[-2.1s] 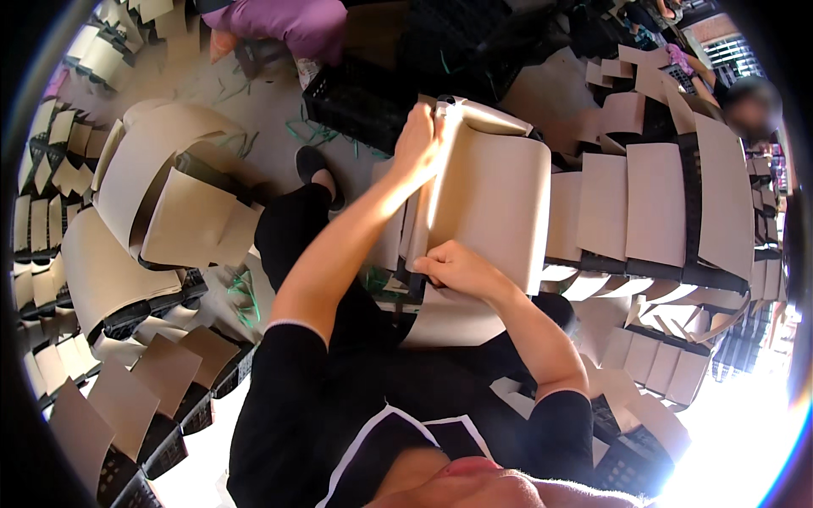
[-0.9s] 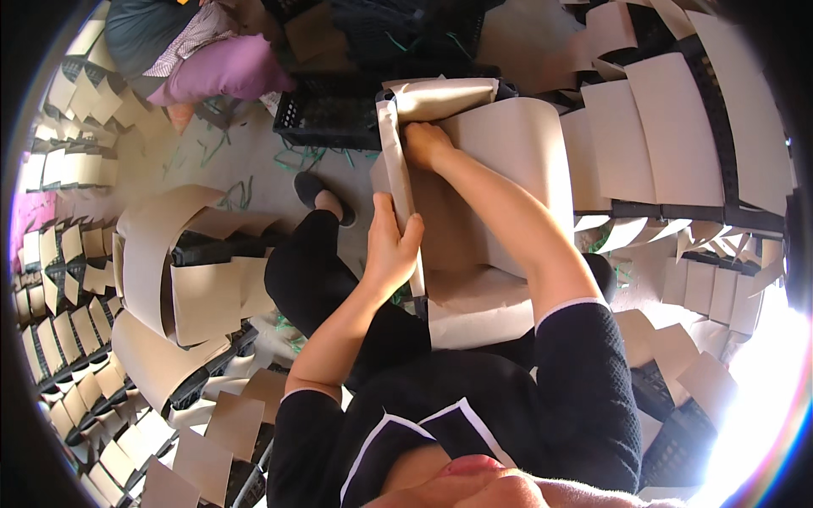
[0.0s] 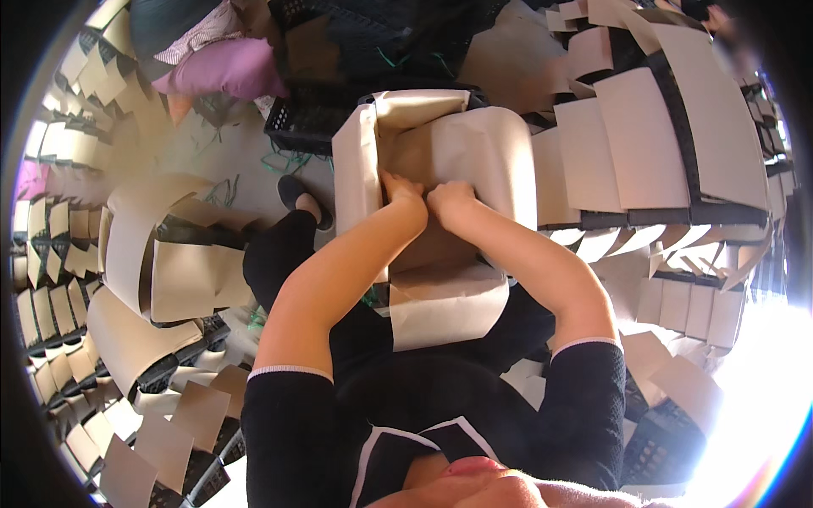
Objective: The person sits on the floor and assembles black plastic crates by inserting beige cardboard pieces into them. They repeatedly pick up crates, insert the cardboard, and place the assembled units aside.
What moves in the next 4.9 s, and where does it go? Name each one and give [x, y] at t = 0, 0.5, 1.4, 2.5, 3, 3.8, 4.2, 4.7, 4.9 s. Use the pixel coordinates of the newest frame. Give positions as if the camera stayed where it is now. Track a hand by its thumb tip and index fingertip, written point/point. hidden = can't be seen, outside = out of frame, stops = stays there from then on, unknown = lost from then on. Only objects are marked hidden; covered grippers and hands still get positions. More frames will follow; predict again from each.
black crate lined with cardboard: [438, 213] [438, 213] [438, 213] [438, 213] [437, 211] [445, 233] [422, 211] [400, 195] [433, 197]
wide beige cardboard liner: [455, 171] [450, 188] [456, 194] [419, 185] [426, 201] [425, 187] [409, 175] [394, 179] [428, 182]
left hand: [406, 214]/[410, 185] [409, 231]/[419, 200] [429, 215]/[430, 193] [461, 226]/[455, 197] [498, 152]/[474, 173] [481, 236]/[467, 240] [352, 189]/[343, 171] [355, 206]/[365, 201] [374, 207]/[377, 203]
right hand: [441, 208]/[439, 205] [454, 216]/[452, 209] [456, 257]/[456, 254] [506, 235]/[503, 245] [503, 244]/[501, 263] [497, 230]/[482, 234] [499, 206]/[489, 200] [457, 211]/[452, 198] [477, 219]/[476, 207]

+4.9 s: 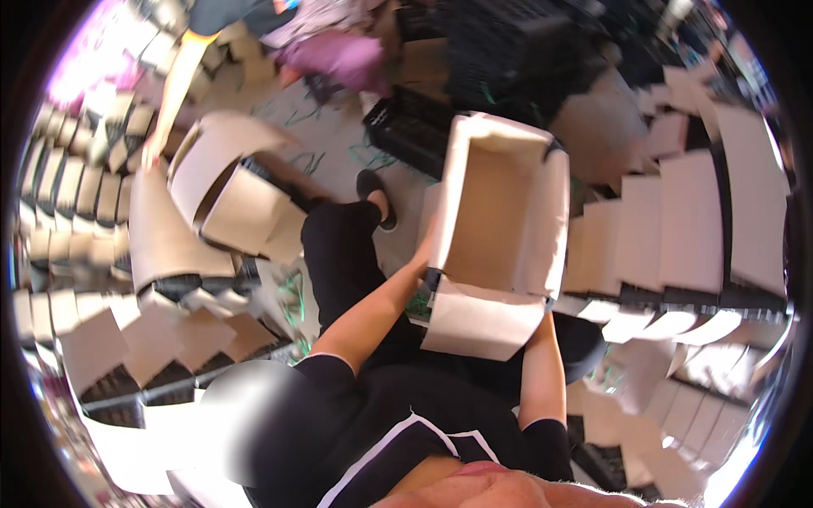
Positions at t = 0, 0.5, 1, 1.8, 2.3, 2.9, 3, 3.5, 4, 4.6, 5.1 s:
black crate lined with cardboard: [495, 229] [499, 229] [499, 231] [493, 225] [489, 224] [490, 228] [496, 230] [438, 274] stops
wide beige cardboard liner: [495, 216] [507, 223] [498, 227] [495, 223] [488, 212] [489, 214] [495, 219] [421, 189] stops
black perforated plastic crate: [409, 130] [409, 130] [396, 133] [386, 137] [346, 114] outside outside [540, 193] [528, 198] [527, 198] [534, 187]
left hand: [441, 219]/[444, 218] [439, 209]/[441, 211] [435, 162]/[427, 171] [408, 176]/[409, 175] [369, 161]/[366, 159] [284, 50]/[277, 36] [292, 54]/[289, 35] [458, 201]/[466, 198] [470, 201]/[445, 194] [476, 209]/[465, 150] [473, 181]/[470, 115]
right hand: [528, 263]/[531, 252] [604, 244]/[609, 237] [566, 263]/[585, 247] [560, 250]/[576, 233] [552, 234]/[561, 220] [549, 230]/[570, 206] [553, 220]/[582, 192] [623, 268]/[631, 222] [600, 279]/[597, 253] [608, 294]/[605, 254] [619, 186]/[617, 140]

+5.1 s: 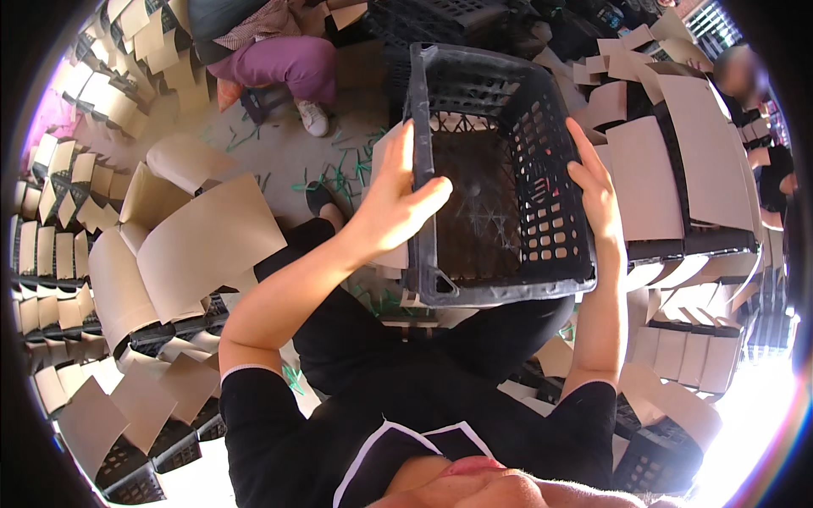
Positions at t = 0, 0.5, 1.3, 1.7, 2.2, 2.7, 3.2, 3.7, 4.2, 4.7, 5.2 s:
long beige cardboard sheet: [210, 241] [210, 241] [152, 239] [154, 241] [148, 229] [149, 231] [89, 224] hidden [432, 128] [502, 56] [626, 197]
left hand: [438, 181]/[427, 117] [456, 187]/[430, 132] [202, 210]/[199, 209] [208, 198]/[204, 202] [215, 209]/[214, 197] [209, 192]/[220, 189] [138, 191]/[137, 177] [95, 316]/[83, 251] outside outside outside
right hand: [577, 165]/[570, 123] [578, 167]/[570, 127] [650, 271]/[651, 259] [309, 300]/[298, 274] [218, 207]/[217, 176] [227, 227]/[222, 176] [184, 253]/[189, 214] [50, 185]/[99, 157] [638, 129]/[553, 117] [603, 224]/[584, 138] [671, 375]/[668, 315]

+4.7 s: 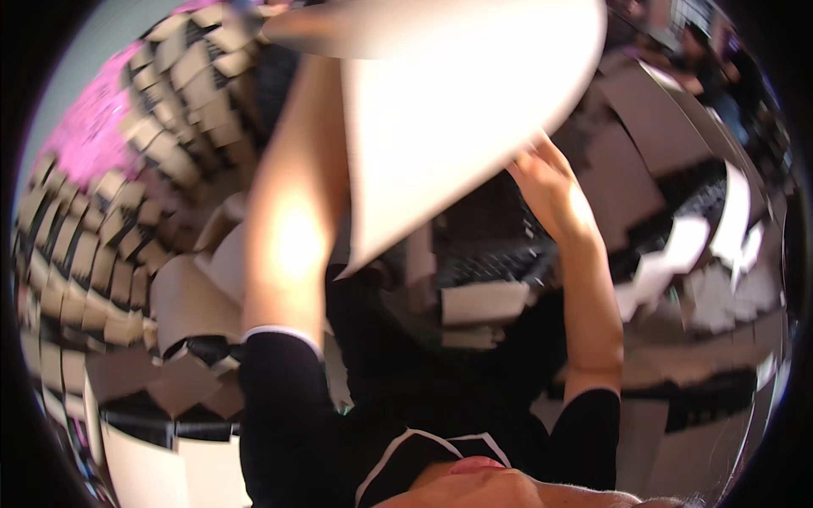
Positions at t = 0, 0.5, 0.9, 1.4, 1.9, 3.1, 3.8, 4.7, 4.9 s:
long beige cardboard sheet: [451, 102] [552, 157] [521, 219] [518, 182] [569, 105] [534, 134] [503, 200] [506, 196] [493, 186]
left hand: [395, 13]/[403, 21] [456, 22]/[463, 25] [478, 78]/[467, 77] [430, 131]/[425, 100] [470, 44]/[459, 53] [443, 65]/[446, 66] [495, 261]/[523, 219] [515, 262]/[543, 224] [515, 257]/[531, 227]
right hand: [523, 162]/[510, 131] [639, 257]/[622, 223] [561, 278]/[564, 278] [557, 260]/[563, 269] [570, 266]/[568, 272] [568, 260]/[567, 263] [548, 267]/[552, 269] [558, 263]/[566, 265] [546, 263]/[547, 243]

